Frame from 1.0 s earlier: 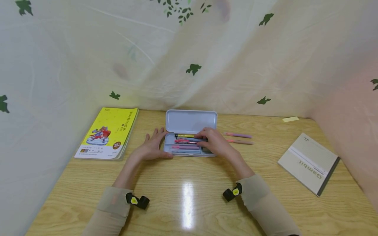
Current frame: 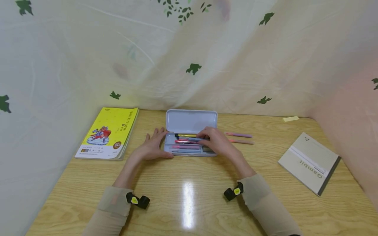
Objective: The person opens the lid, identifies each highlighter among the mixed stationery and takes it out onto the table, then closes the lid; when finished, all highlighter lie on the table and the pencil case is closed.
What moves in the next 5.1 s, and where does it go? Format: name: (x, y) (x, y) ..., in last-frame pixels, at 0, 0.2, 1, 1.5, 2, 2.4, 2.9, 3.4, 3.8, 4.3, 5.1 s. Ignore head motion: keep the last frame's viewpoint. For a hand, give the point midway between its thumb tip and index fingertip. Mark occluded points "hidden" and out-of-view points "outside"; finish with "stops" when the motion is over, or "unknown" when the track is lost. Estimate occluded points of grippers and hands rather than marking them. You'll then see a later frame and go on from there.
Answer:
blue highlighter: (194, 139) (194, 138) (234, 143) (240, 144) (239, 146) stops
right hand: (197, 140) (199, 139) (237, 144) (245, 146) (244, 147) (244, 148) stops

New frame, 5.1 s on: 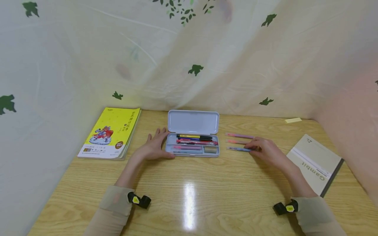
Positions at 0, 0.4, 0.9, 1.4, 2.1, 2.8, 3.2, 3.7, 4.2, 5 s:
right hand: (247, 151) (246, 148) (215, 138) (194, 141) (188, 150) stops

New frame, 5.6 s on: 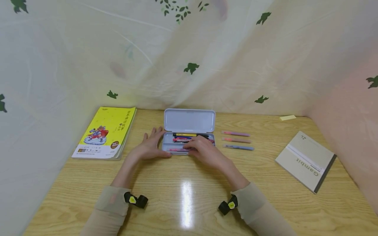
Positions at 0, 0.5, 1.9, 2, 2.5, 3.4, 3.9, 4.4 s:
pink and purple highlighter: (183, 150) (202, 147) (238, 151) (238, 151) stops
right hand: (187, 150) (207, 148) (243, 152) (243, 152) (243, 153) stops

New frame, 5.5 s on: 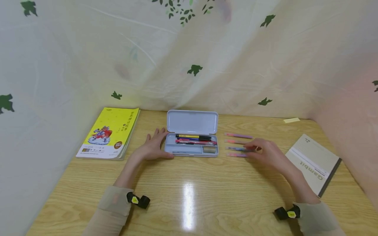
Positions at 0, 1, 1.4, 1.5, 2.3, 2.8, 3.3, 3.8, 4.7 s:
right hand: (245, 151) (189, 147) (188, 150) stops

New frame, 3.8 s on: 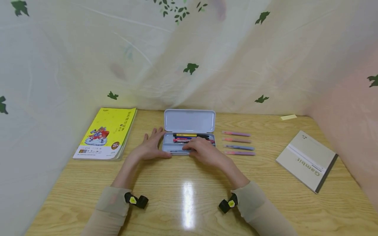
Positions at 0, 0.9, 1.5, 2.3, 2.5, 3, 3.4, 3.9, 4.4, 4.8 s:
blue highlighter: (184, 151) (185, 150) (193, 147) (233, 151) (236, 153) (242, 156) (241, 157) stops
right hand: (187, 152) (187, 151) (197, 147) (235, 151) (242, 152) (248, 155) (247, 157) (248, 158) stops

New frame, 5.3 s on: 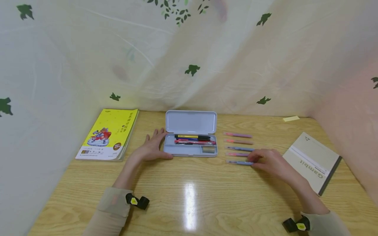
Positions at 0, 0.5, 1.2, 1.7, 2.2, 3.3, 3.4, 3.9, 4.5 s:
light blue pencil case: (191, 134) (191, 134) (191, 134) (191, 134) (191, 134) (191, 137) (190, 137) (190, 142) (190, 143)
right hand: (250, 163) (250, 163) (249, 152) (236, 116) (221, 108) (214, 117) (212, 119) (208, 132) (205, 141)

